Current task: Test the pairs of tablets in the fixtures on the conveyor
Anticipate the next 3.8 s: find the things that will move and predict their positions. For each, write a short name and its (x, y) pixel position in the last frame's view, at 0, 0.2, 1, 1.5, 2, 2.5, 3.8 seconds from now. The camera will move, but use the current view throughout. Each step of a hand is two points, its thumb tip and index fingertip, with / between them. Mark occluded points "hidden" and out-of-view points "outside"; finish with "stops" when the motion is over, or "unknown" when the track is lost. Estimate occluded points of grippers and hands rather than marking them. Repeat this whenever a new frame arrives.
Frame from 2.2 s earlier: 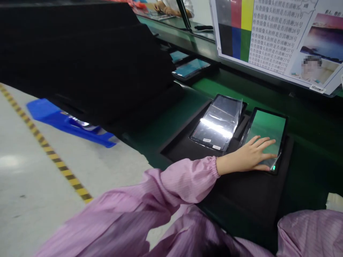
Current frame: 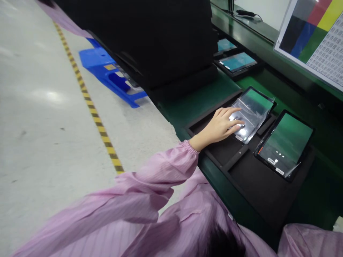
black foam tray with two tablets: (263, 137) (263, 137) (263, 137) (259, 137) (258, 136) (259, 138) (249, 146)
left hand: (240, 127)/(244, 125) (241, 129)/(243, 126) (238, 103)/(237, 83) (246, 102)/(243, 87) (243, 99)/(244, 87) (246, 106)/(245, 88) (204, 133)/(213, 113)

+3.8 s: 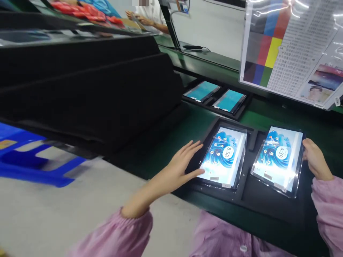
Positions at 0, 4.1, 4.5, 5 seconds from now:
black foam tray with two tablets: (250, 161) (313, 133) stops
black foam tray with two tablets: (216, 96) (244, 116) (235, 120) (227, 126)
left hand: (202, 170)/(202, 146) (222, 131)/(223, 132) (224, 139)/(228, 137) (176, 126)/(178, 120)

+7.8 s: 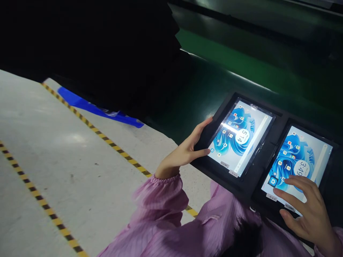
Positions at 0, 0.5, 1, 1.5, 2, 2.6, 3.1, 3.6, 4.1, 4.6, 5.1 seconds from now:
black foam tray with two tablets: (269, 151) (268, 153) (267, 152) (266, 154) (266, 154) (272, 137) stops
left hand: (212, 149)/(212, 118) (212, 148)/(212, 119) (213, 148)/(212, 119) (214, 146)/(212, 119) (228, 173)/(238, 167) (241, 156)/(247, 142) (247, 165)/(248, 146) (240, 163)/(242, 132) (235, 153)/(239, 137) (235, 151)/(238, 137) (233, 149)/(236, 127)
right hand: (282, 204)/(274, 192) (285, 200)/(284, 204) (288, 200)/(289, 208) (296, 207)/(293, 211) (336, 205)/outside (311, 173)/outside (316, 166)/outside (302, 165)/(338, 142) (306, 162)/(338, 143) (312, 161)/(338, 144) (315, 161)/(337, 145)

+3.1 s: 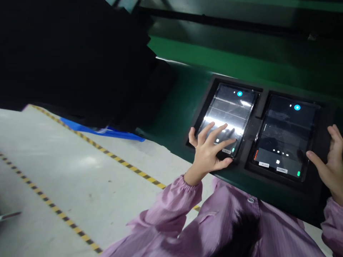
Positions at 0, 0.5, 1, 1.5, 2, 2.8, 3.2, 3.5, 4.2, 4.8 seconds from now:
left hand: (232, 160)/(235, 141) (225, 159)/(226, 129) (221, 150)/(226, 134) (221, 148)/(226, 134) (218, 146)/(220, 124) (216, 140)/(221, 129) (215, 139)/(221, 129) (217, 138)/(224, 130) (226, 102)/(232, 100) (215, 105)/(206, 87)
right hand: (305, 152)/(330, 127) (289, 152)/(324, 124) (292, 149)/(324, 125) (299, 147)/(324, 126) (302, 146)/(324, 127) (300, 152)/(291, 153) (300, 149)/(292, 148) (306, 144)/(299, 135) (307, 145)/(312, 129) (269, 143)/(262, 133)

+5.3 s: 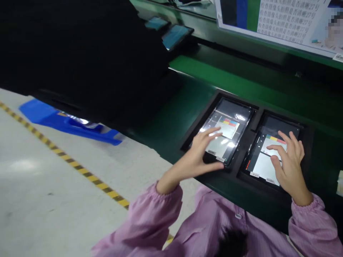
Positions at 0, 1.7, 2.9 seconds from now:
black foam tray with two tablets: (249, 141) (277, 88) (292, 91)
left hand: (224, 164)/(222, 133) (274, 111)/(271, 93) (267, 92)/(264, 98)
right hand: (272, 155)/(267, 151) (261, 168)/(257, 172) (262, 152)/(259, 162)

